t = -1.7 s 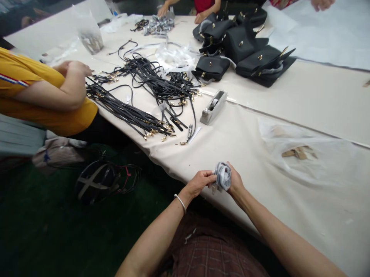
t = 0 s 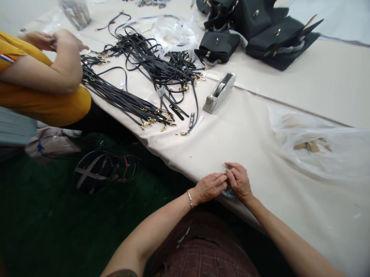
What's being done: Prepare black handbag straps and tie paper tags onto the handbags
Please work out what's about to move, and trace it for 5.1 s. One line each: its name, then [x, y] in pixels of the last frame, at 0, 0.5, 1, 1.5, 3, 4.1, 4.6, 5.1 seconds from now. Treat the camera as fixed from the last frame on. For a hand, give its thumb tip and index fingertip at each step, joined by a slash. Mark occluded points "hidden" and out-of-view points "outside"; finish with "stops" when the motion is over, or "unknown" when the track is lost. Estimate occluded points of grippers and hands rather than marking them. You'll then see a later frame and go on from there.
coiled strap in translucent white sleeve: [229, 189] [231, 191] [228, 194] [231, 170] [224, 169] [216, 165] [165, 136] [158, 131]
small white paper strip: [197, 123] [197, 123] [197, 123] [197, 123] [197, 123] [197, 123] [191, 130] [190, 119]
left hand: [223, 189]/[230, 187] [222, 190]/[225, 188] [223, 189]/[225, 184] [225, 172]/[227, 167] [227, 185]/[224, 176] [213, 174]/[212, 174] [159, 140]/[165, 143] [152, 134]/[154, 137]
right hand: [227, 171]/[226, 176] [231, 178]/[231, 178] [231, 186]/[228, 187] [233, 166]/[231, 165] [228, 181]/[223, 176] [195, 128]/[193, 127] [192, 128]/[192, 127] [189, 122]/[188, 123]

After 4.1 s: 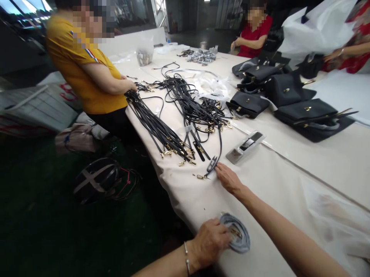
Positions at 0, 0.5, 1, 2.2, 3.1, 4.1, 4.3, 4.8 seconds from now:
coiled strap in translucent white sleeve: [235, 232] [188, 178] [182, 169] [215, 190] [242, 238] [246, 261] [245, 260] [241, 266]
small white paper strip: [214, 169] [210, 172] [212, 162] [218, 191] hidden hidden hidden hidden
left hand: [231, 245]/[228, 244] [182, 182]/[185, 185] [175, 170]/[175, 173] [210, 193]/[209, 193] [241, 250]/[241, 234] [250, 268]/[247, 260] [245, 257]/[243, 252] [243, 256]/[239, 248]
right hand: [215, 173]/[213, 171] [212, 172]/[212, 170] [211, 165]/[209, 166] [218, 207]/[221, 198] [244, 239]/[249, 243] [258, 259]/[250, 262] [249, 247]/[243, 250] [247, 273]/[236, 253]

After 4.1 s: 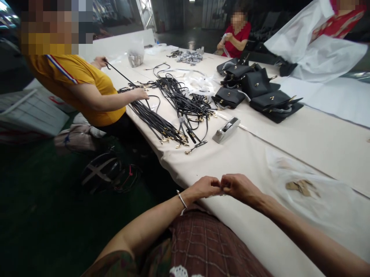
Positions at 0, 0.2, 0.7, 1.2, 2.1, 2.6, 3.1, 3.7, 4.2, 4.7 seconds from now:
coiled strap in translucent white sleeve: [221, 191] [221, 191] [217, 190] [205, 164] [194, 134] [192, 134] [191, 133] [193, 129] [195, 132] [194, 132]
left hand: [224, 193]/[223, 191] [222, 189]/[221, 189] [218, 183]/[217, 184] [206, 164]/[204, 164] [189, 134]/[190, 136] [187, 134]/[187, 136] [187, 132]/[187, 134] [189, 129]/[191, 131] [193, 135]/[194, 136] [191, 132]/[192, 135]
right hand: [228, 188]/[224, 190] [224, 183]/[220, 186] [220, 191]/[214, 184] [207, 165]/[207, 160] [226, 132]/[226, 134] [226, 131]/[226, 134] [220, 137]/[219, 139] [215, 138]/[214, 143] [194, 135]/[197, 140] [193, 137]/[196, 140]

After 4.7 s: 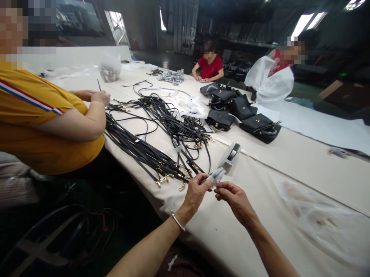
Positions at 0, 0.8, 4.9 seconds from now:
left hand: [214, 180]/[213, 181] [210, 176]/[211, 177] [206, 175]/[203, 179]
right hand: [217, 187]/[217, 187] [224, 189]/[225, 189] unknown

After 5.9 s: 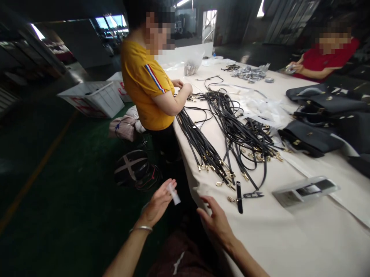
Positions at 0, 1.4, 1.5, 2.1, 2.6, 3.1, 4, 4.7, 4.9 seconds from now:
long translucent white sleeve: [174, 194] [192, 175] [190, 173] [192, 174] [219, 204] [240, 248] [240, 266] [210, 249] [190, 235]
black strap with gold clasps: hidden [272, 217] [253, 197] [237, 201] [258, 221] [275, 270] outside [229, 254] [206, 235]
left hand: [167, 197]/[169, 183] [200, 170]/[197, 172] [200, 169]/[197, 171] [195, 170]/[194, 177] [222, 201]/[222, 206] [245, 245]/[246, 248] [249, 272]/[247, 262] [220, 242]/[213, 238] [197, 231]/[193, 228]
right hand: [202, 204]/[201, 196] [277, 209]/[275, 212] [253, 192]/[251, 191] [223, 175]/[224, 181] [266, 222]/[259, 231] outside outside outside [223, 252]/[220, 220]

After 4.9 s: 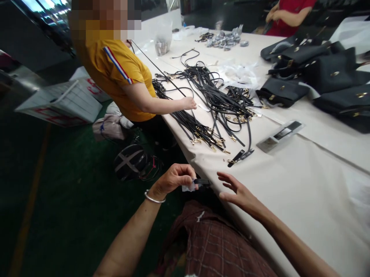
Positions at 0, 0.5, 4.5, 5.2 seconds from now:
long translucent white sleeve: [189, 186] [142, 184] [282, 247] [308, 267]
black strap with gold clasps: [202, 182] [176, 177] outside outside
left hand: [193, 180]/[191, 182] [146, 171]/[148, 172] [303, 253]/[291, 250] outside/[312, 269]
right hand: [219, 193]/[215, 175] [200, 172]/[197, 176] outside outside

